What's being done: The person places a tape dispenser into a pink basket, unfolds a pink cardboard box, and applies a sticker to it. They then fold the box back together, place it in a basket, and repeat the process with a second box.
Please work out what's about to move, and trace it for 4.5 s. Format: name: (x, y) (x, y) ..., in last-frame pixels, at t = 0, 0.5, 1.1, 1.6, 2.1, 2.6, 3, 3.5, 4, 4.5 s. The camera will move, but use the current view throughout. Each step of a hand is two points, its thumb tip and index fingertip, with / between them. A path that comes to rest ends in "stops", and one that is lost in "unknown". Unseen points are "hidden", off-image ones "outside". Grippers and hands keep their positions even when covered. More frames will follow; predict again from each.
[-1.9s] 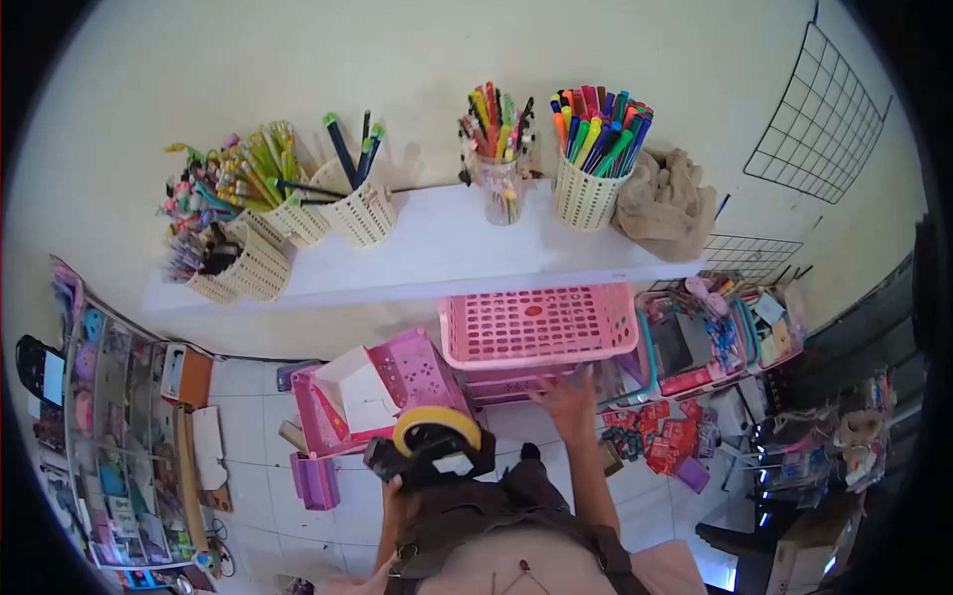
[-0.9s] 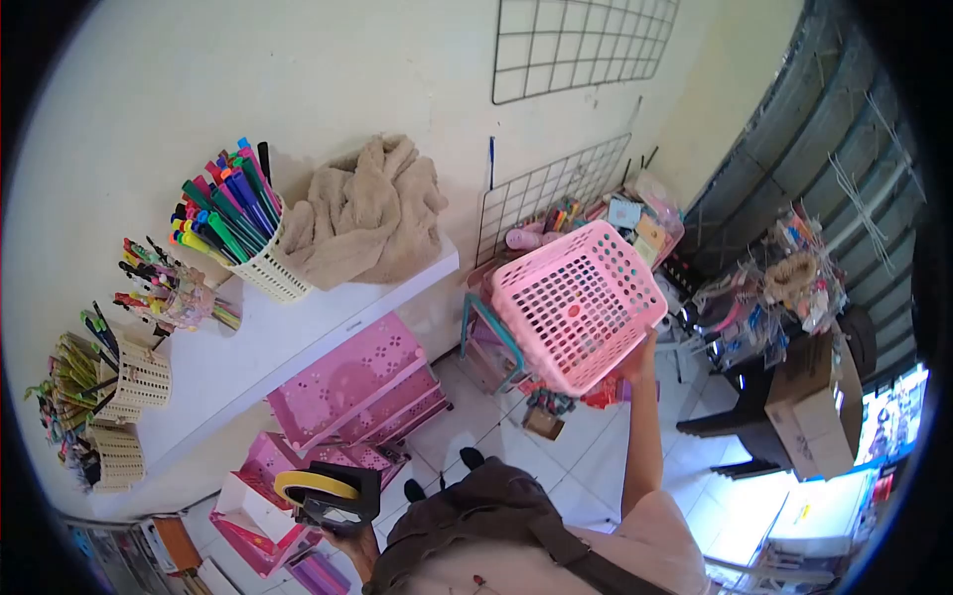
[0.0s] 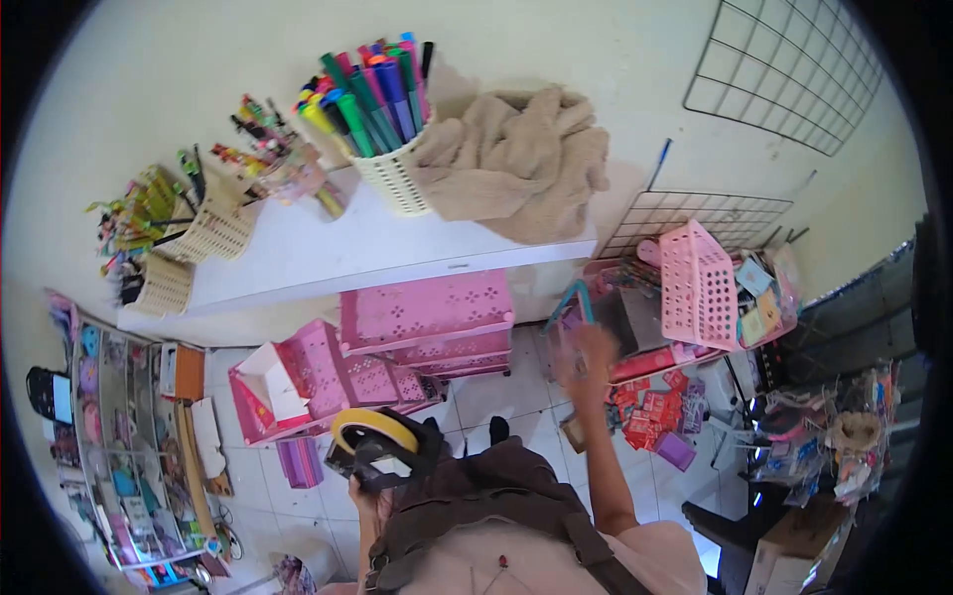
black tape dispenser with yellow roll: (381, 448) (389, 458) (411, 429) (453, 425) (470, 424) (475, 423) (476, 422) (474, 422) stops
pink tiered plastic rack: (427, 317) (419, 323) (449, 382) (466, 414) stops
left hand: (342, 477)/(358, 451) (368, 496)/(381, 476) (394, 463)/(361, 431) (438, 450)/(408, 420) (444, 454)/(421, 409) (436, 427)/(441, 417) (437, 426)/(440, 420) (436, 427)/(440, 422) (435, 424)/(433, 417) (426, 431)/(433, 415)
right hand: (558, 357)/(574, 331) (453, 365)/(452, 362) (493, 442)/(488, 439) (493, 450)/(490, 394) (508, 436)/(501, 397) stops

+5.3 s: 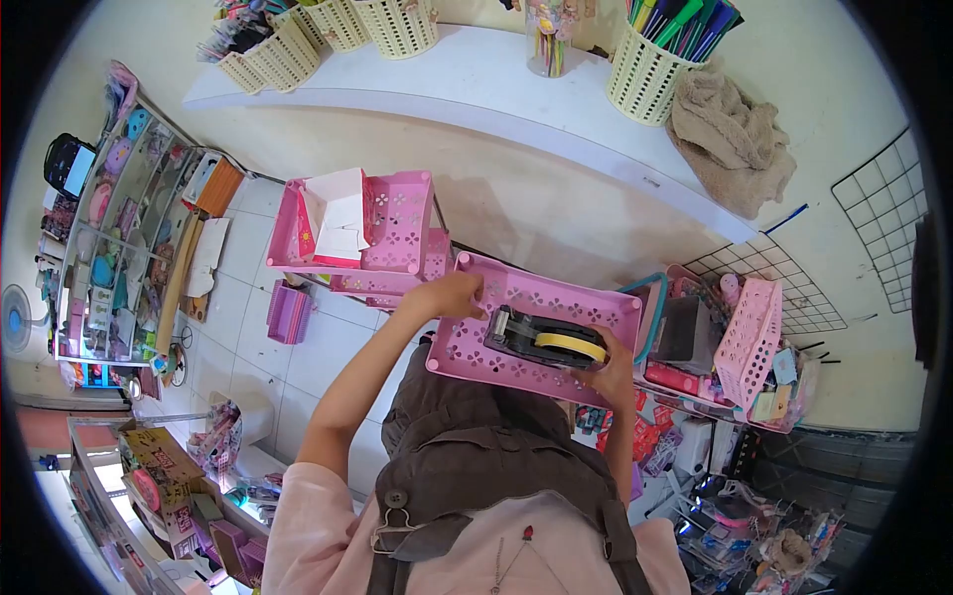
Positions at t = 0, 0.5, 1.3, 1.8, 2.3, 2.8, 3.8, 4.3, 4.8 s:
pink and white cardboard box: (334, 220) (334, 220) (330, 215) (344, 213) (322, 166) (299, 180) (274, 241) (285, 244) (296, 244)
left hand: (481, 314)/(477, 293) (487, 322)/(484, 299) (294, 234)/(293, 214) (297, 229)/(279, 185) (267, 192)/(282, 179) (228, 228)/(258, 202) (206, 213)/(247, 207) (214, 220)/(253, 210) (239, 225)/(270, 217)
right hand: (574, 372)/(588, 331) (572, 370)/(587, 329) (444, 274)/(458, 245) (363, 215)/(370, 211) (314, 224)/(356, 187) (294, 207)/(331, 173) (264, 225)/(292, 195) (282, 222)/(304, 205) (288, 228)/(318, 200)

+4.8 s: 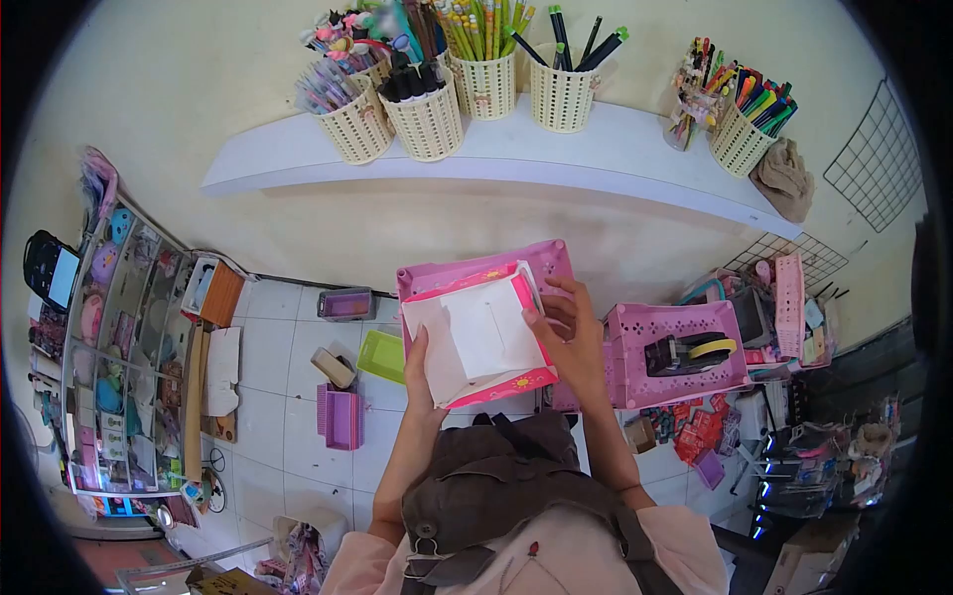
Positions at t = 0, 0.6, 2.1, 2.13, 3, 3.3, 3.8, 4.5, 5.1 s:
pink and white cardboard box: (476, 336) (477, 339) (471, 304) (471, 304) (442, 294) (434, 313) (440, 319) (468, 344) (475, 341)
left hand: (419, 325)/(445, 311) (427, 357)/(443, 333) (457, 359)/(390, 279) (460, 360)/(391, 278) (471, 344)/(367, 295) (429, 364)/(352, 339) (337, 370)/(384, 310) (433, 403)/(412, 327) (428, 375)/(428, 314)
right hand: (530, 315)/(553, 279) (534, 307)/(532, 276) (525, 353)/(544, 242) (521, 346)/(541, 241) (480, 344)/(500, 272) (475, 362)/(502, 267) (475, 368)/(465, 376) (526, 333)/(532, 285) (538, 322)/(540, 287)

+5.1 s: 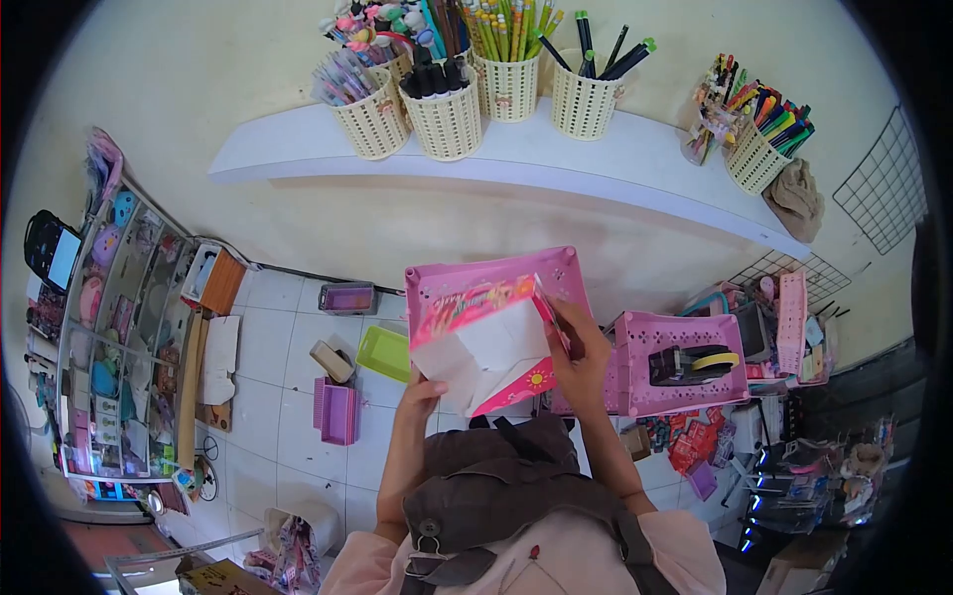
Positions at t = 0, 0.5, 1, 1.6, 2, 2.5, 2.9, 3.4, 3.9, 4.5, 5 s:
pink and white cardboard box: (485, 347) (513, 316) (501, 309) (502, 306) (505, 310) (509, 314) (513, 312) (517, 303) (525, 301) (519, 303) (518, 305)
left hand: (437, 379)/(437, 316) (446, 350)/(484, 335) (474, 356)/(478, 325) (501, 326)/(458, 285) (512, 327)/(466, 283) (516, 339)/(485, 271) (508, 350)/(516, 284) (516, 337)/(524, 282) (527, 336)/(530, 281) stops
right hand: (550, 331)/(555, 296) (528, 366)/(516, 360) (529, 387)/(563, 337) (520, 331)/(544, 288) (527, 330)/(552, 297) (528, 326)/(548, 295) (526, 350)/(533, 330) (655, 351)/(659, 344) (663, 374)/(660, 369) stops

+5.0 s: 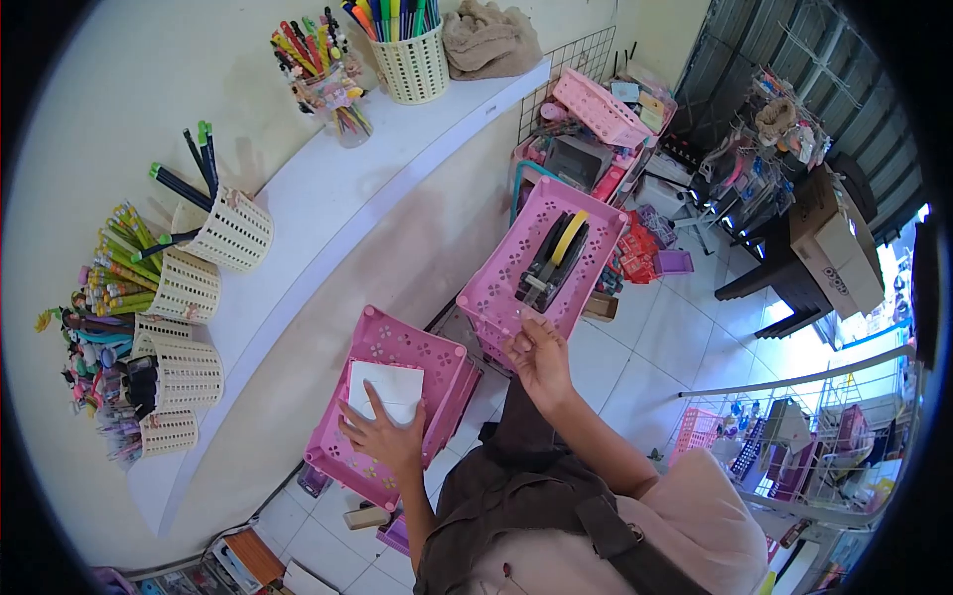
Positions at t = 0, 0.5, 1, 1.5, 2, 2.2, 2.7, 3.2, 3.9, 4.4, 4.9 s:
strip of clear tape: hidden (518, 316) (524, 319) (521, 318) (518, 317) (520, 315) (520, 315) (519, 319) (404, 408) (390, 409) (382, 407)
right hand: (528, 318)/(525, 318) (507, 337)/(512, 347) (514, 341)/(522, 350) (516, 342)/(521, 354) (514, 343)/(520, 353) (514, 343)/(519, 352) (516, 343)/(516, 350) (516, 342)/(520, 349) (439, 404)/(447, 400) (409, 405)/(418, 401) (407, 409)/(411, 401)

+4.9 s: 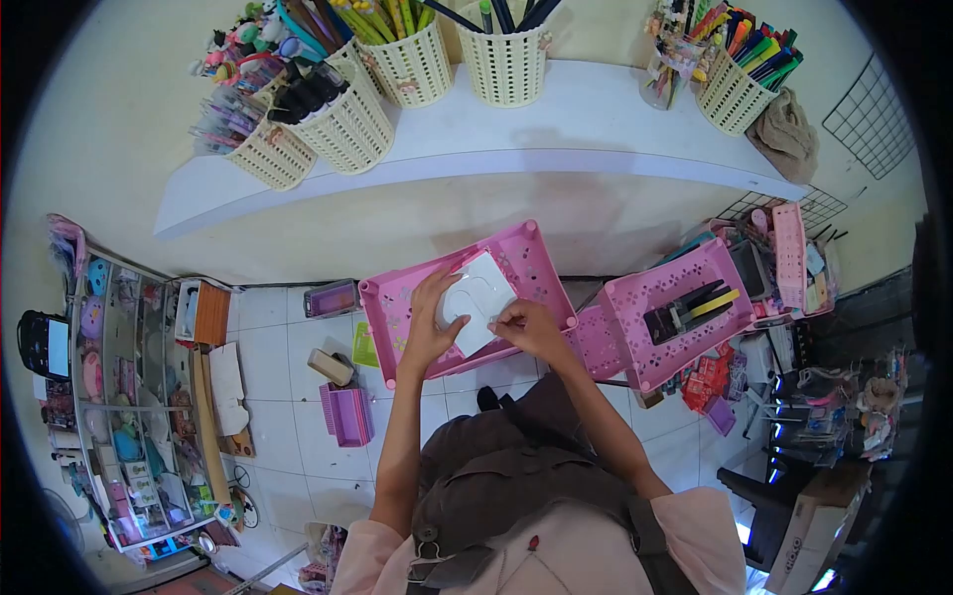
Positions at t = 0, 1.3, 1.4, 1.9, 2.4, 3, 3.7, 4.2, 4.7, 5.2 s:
left hand: (468, 321)/(459, 277) (462, 302)/(450, 276) (466, 296)/(453, 276) (468, 291)/(449, 275) (451, 273)/(436, 258) (473, 290)/(469, 260) (473, 285)/(470, 255) (495, 312)/(470, 257) (492, 336)/(477, 263) (498, 351)/(419, 262)
right hand: (493, 326)/(500, 323) (484, 320)/(498, 321) (485, 320)/(498, 321) (486, 320)/(500, 321) (486, 321)/(499, 320) (487, 324)/(498, 326) (505, 345)/(511, 335) (513, 339)/(516, 331) (523, 321)/(514, 305) (527, 329)/(527, 284)

